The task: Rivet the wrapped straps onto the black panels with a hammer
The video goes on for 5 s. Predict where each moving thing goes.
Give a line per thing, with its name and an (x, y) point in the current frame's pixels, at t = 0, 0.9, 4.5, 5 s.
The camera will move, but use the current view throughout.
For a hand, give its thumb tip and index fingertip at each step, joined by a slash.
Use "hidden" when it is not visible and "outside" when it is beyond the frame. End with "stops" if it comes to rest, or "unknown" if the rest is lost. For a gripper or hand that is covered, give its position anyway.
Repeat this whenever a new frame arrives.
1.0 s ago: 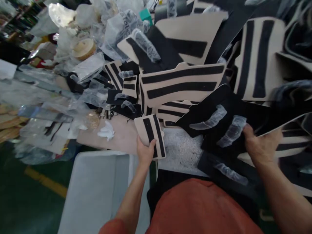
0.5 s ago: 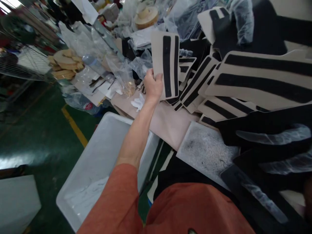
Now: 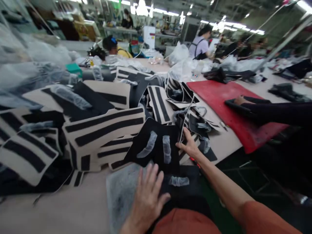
small black panel with one wrapped strap: (205, 147) (205, 147) (207, 143) (212, 146)
left hand: (162, 190)/(162, 175) (171, 172)/(173, 165) unknown
right hand: (176, 143)/(181, 127) (209, 134)/(220, 127) (204, 142)/(209, 137) (183, 138)/(192, 127)

